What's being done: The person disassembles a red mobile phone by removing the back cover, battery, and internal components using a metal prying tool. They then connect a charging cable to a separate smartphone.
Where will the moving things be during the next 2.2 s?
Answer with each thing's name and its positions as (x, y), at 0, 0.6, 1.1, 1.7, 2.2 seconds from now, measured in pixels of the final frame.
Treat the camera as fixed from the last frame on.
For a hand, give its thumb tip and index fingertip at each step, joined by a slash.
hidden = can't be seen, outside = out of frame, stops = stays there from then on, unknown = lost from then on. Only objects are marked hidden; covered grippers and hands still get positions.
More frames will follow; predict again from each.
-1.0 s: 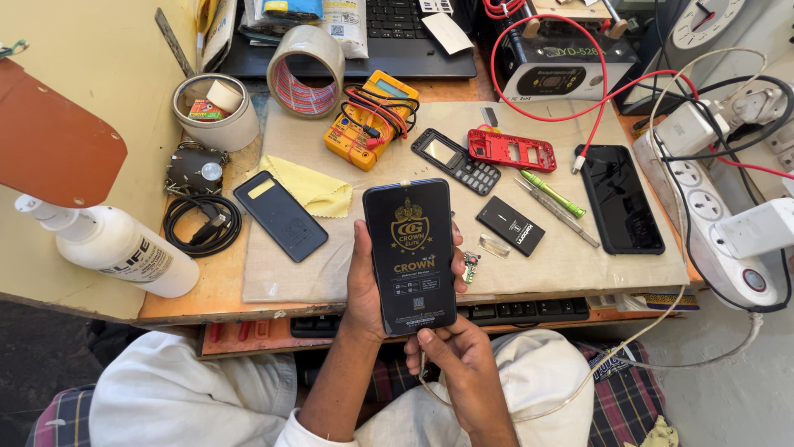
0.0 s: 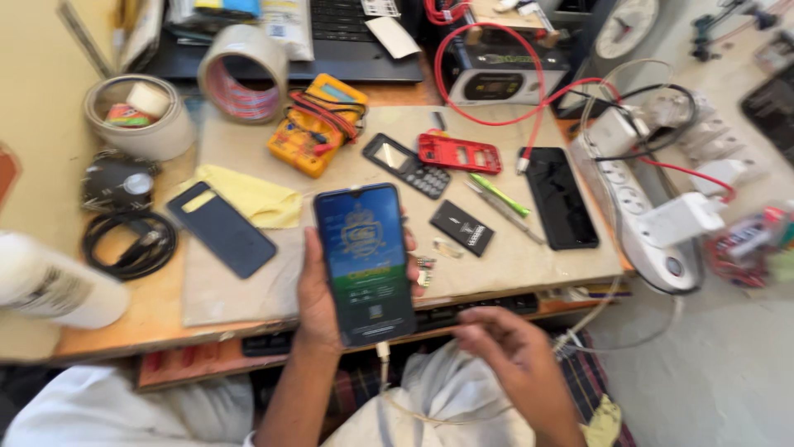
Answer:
smartphone with Crown screen protector: (365, 263) (375, 262) stops
white charging cable: (573, 333) (554, 354) (555, 347) stops
left hand: (302, 228)/(397, 213) (306, 230)/(414, 235) (307, 239)/(411, 229) (314, 242)/(413, 228) (307, 238)/(409, 228)
right hand: (465, 334)/(457, 323) (396, 353)/(389, 350) (403, 368)/(393, 367) (397, 363)/(392, 353) (390, 351)/(389, 338)

